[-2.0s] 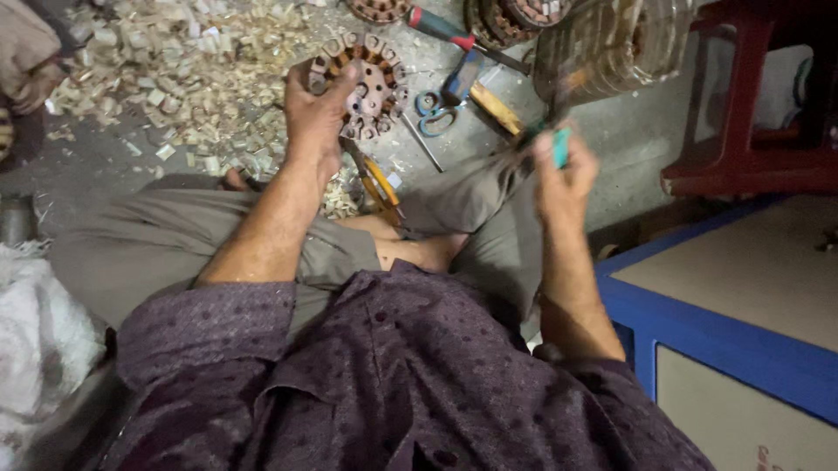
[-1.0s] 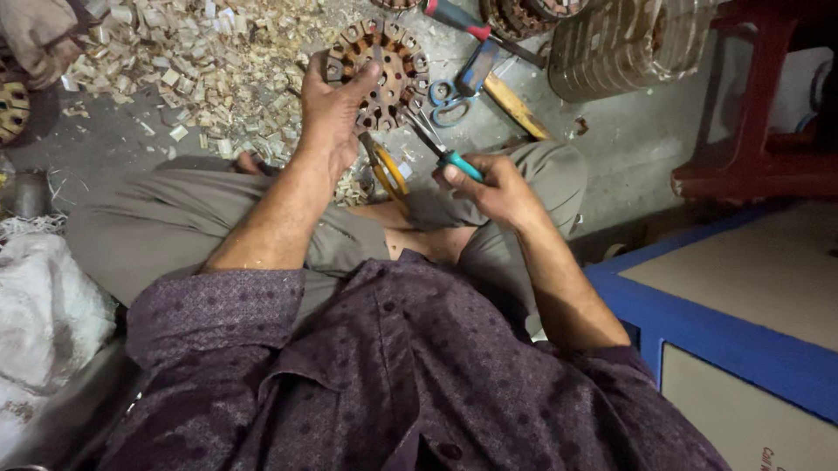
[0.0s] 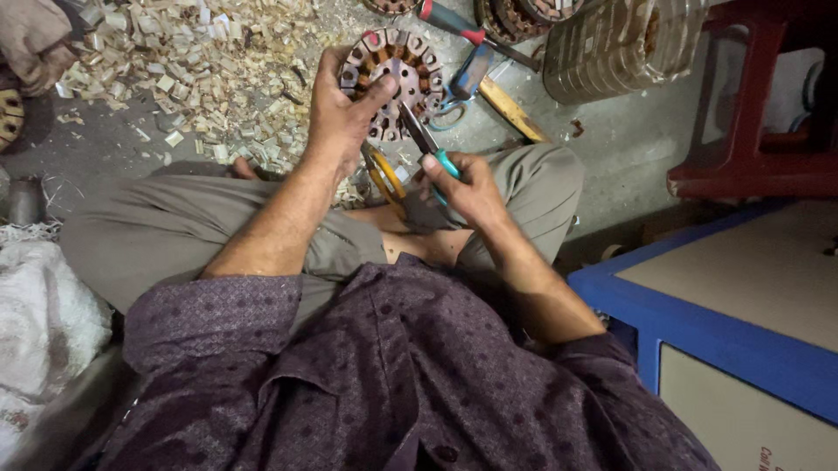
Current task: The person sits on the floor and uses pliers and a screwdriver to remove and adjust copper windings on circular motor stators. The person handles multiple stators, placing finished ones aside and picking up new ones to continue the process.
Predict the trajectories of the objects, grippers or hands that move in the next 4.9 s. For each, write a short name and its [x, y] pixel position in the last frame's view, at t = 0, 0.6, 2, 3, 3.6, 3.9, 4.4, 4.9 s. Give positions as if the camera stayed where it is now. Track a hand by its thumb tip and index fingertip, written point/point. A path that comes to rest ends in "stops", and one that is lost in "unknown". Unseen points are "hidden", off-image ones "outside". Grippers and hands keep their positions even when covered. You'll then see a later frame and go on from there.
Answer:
round slotted motor stator: [392, 84] [369, 77] [379, 78] [380, 77] [374, 79] [378, 85] [384, 96] [384, 93]
teal-handled needle-nose pliers: [431, 147] [560, 108] [445, 144] [680, 78] [636, 96] [464, 123] [449, 130] [446, 142]
left hand: [392, 82]/[355, 50] [365, 63]/[340, 52] [391, 85]/[335, 50] [376, 63]/[331, 49] [376, 71]/[347, 48] [382, 79]/[335, 51] [389, 90]/[358, 64] [385, 79]/[355, 59]
right hand: [429, 161]/[427, 180] [550, 112]/[544, 128] [438, 158]/[444, 170] [651, 88]/[642, 95] [621, 110]/[635, 111] [474, 148]/[476, 126] [467, 149]/[465, 131] [437, 162]/[454, 168]

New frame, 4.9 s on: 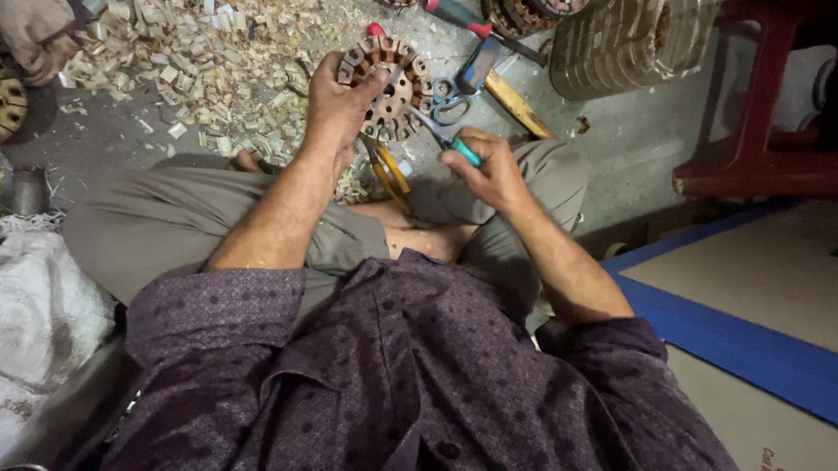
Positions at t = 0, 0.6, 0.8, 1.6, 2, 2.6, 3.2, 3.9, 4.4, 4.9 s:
round slotted motor stator: [385, 88] [375, 86] [366, 78] [373, 76] [389, 88] [403, 100] [365, 79] [367, 71] [383, 78] [385, 84]
teal-handled needle-nose pliers: [448, 139] [710, 70] [686, 80] [453, 137] [443, 143] [436, 176] [709, 75] [456, 144] [451, 141] [447, 147]
left hand: [386, 73]/[356, 52] [372, 79]/[358, 58] [364, 72]/[354, 46] [381, 73]/[331, 44] [394, 85]/[348, 43] [403, 94]/[395, 60] [365, 61]/[359, 41] [375, 73]/[330, 44] [389, 80]/[354, 37] [395, 84]/[372, 40]
right hand: [439, 159]/[455, 165] [711, 99]/[714, 92] [676, 113]/[686, 98] [457, 152]/[454, 159] [443, 159]/[449, 171] [452, 161]/[455, 208] [690, 79]/[703, 74] [460, 160]/[453, 167] [450, 155]/[455, 169] [446, 162]/[453, 171]

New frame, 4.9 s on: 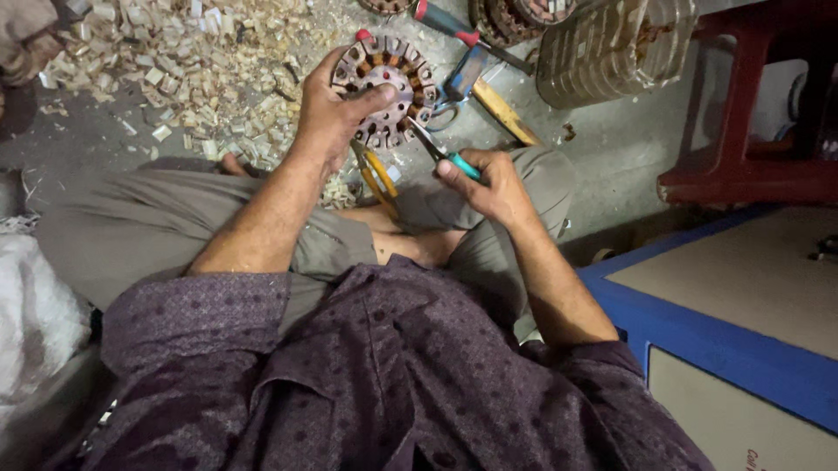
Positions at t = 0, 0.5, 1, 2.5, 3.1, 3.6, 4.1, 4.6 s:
round slotted motor stator: [384, 92] [398, 103] [396, 97] [379, 82] [389, 92] [395, 100] [391, 98] [382, 70]
teal-handled needle-nose pliers: [443, 154] [429, 186] [463, 194] [453, 152] [444, 150] [432, 162] [500, 148] [673, 88]
left hand: [393, 92]/[372, 49] [397, 101]/[392, 56] [389, 76]/[368, 53] [383, 84]/[353, 35] [394, 92]/[368, 43] [404, 100]/[385, 56] [394, 89]/[368, 64] [386, 81]/[359, 48]
right hand: [441, 169]/[448, 178] [448, 176]/[450, 215] [467, 207]/[453, 217] [453, 171]/[457, 179] [443, 169]/[457, 178] [437, 172]/[440, 201] [504, 178]/[486, 186] [660, 113]/[666, 111]

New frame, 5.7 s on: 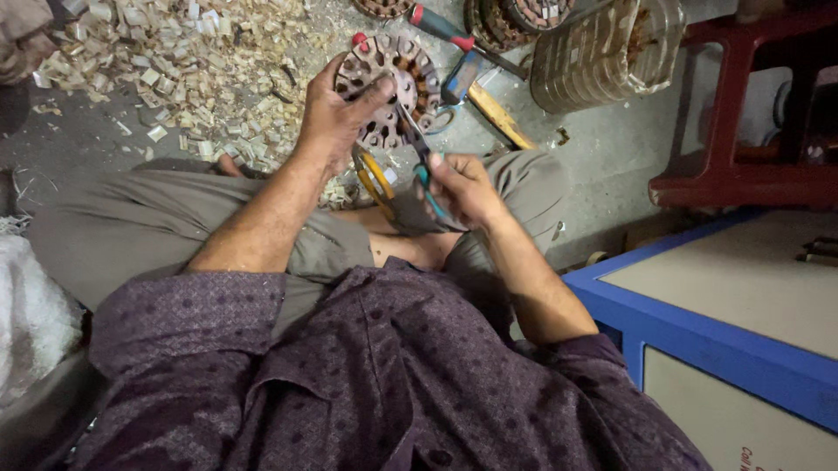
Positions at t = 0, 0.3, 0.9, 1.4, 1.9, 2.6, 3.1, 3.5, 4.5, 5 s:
round slotted motor stator: [388, 90] [393, 85] [370, 67] [370, 75] [380, 85] [391, 98] [370, 91] [383, 85] [369, 74] [381, 79]
teal-handled needle-nose pliers: [424, 156] [437, 220] [658, 79] [443, 148] [425, 151] [430, 170] [523, 152] [676, 95] [437, 145] [422, 149]
left hand: [388, 89]/[377, 65] [385, 78]/[377, 53] [363, 72]/[355, 52] [375, 71]/[356, 59] [385, 87]/[374, 64] [387, 84]/[383, 75] [371, 71]/[353, 60] [372, 76]/[367, 63] [375, 73]/[348, 51] [387, 84]/[372, 58]
right hand: [437, 158]/[437, 188] [472, 227]/[460, 247] [644, 95]/[653, 103] [448, 166]/[449, 173] [427, 159]/[426, 181] [429, 181]/[424, 202] [511, 173]/[504, 173] [661, 109]/[673, 115] [438, 159]/[441, 171] [428, 155]/[420, 185]

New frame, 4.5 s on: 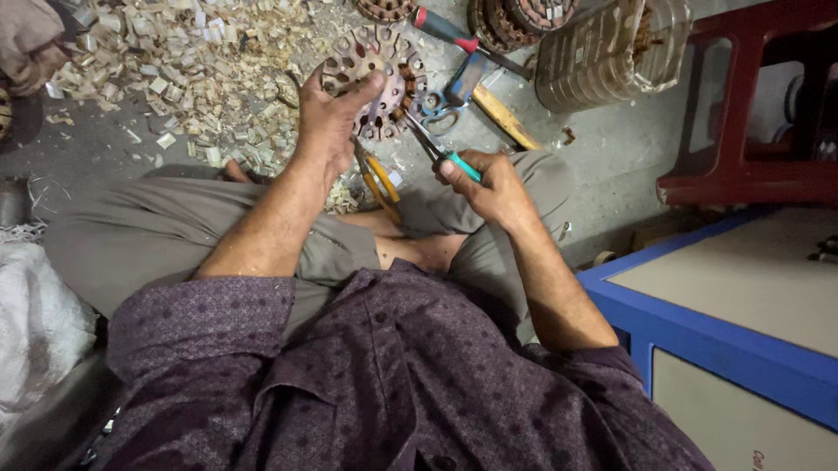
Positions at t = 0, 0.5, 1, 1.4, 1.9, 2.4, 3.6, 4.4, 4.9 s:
round slotted motor stator: [375, 82] [386, 87] [397, 100] [371, 87] [371, 69] [370, 79] [390, 97] [395, 115] [365, 82]
teal-handled needle-nose pliers: [443, 152] [427, 157] [428, 181] [464, 199] [673, 88] [456, 156] [418, 180] [400, 240] [701, 74]
copper wire coil: hidden hidden hidden hidden hidden [393, 111] [405, 136] [385, 199] hidden
left hand: [380, 82]/[353, 59] [392, 92]/[377, 66] [388, 95]/[385, 70] [379, 67]/[365, 53] [368, 75]/[365, 59] [375, 72]/[364, 62] [389, 95]/[393, 76] [389, 105]/[396, 86] [363, 80]/[357, 62]
right hand: [443, 166]/[447, 178] [433, 162]/[425, 192] [442, 165]/[445, 210] [456, 213]/[467, 222] [674, 103]/[684, 109] [459, 173]/[457, 179] [433, 170]/[430, 216] [440, 266]/[408, 288] [676, 88]/[675, 95]

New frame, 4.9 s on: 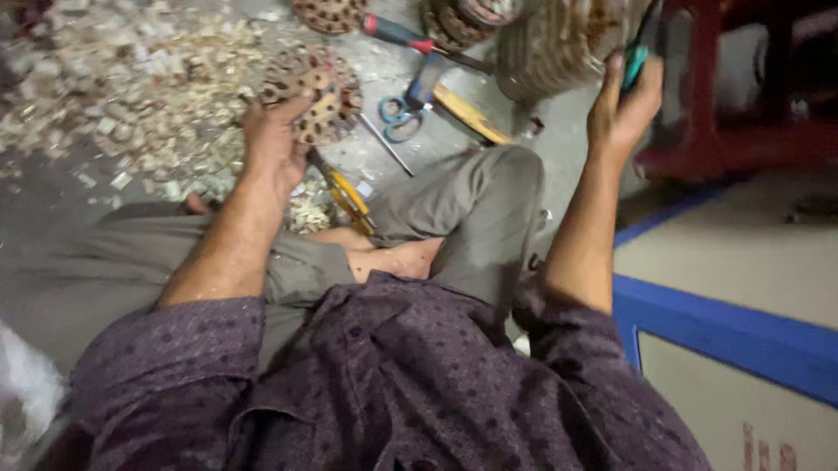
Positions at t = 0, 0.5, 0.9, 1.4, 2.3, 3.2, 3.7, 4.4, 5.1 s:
round slotted motor stator: [312, 94] [309, 90] [308, 96] [315, 100] [331, 104] [347, 121] [319, 95] stops
teal-handled needle-nose pliers: [638, 51] [606, 112] [457, 145] [393, 162] [385, 168] [372, 250] [663, 59] [616, 98] [603, 108]
copper wire coil: hidden hidden [344, 105] [349, 114] [357, 137] [340, 232] hidden hidden hidden
left hand: [309, 92]/[300, 75] [309, 84]/[290, 66] [308, 83]/[296, 69] [316, 90]/[303, 74] [330, 99]/[322, 76] [348, 112]/[344, 90] [312, 96]/[299, 78] [312, 87]/[301, 71] [316, 88]/[303, 77]
right hand: [616, 67]/[617, 74] [599, 131]/[609, 137] [453, 163]/[444, 170] [393, 178]/[404, 183] [385, 173]/[394, 201] [391, 245]/[392, 269] [645, 65]/[639, 69] [601, 110]/[614, 125] [609, 101]/[585, 120]

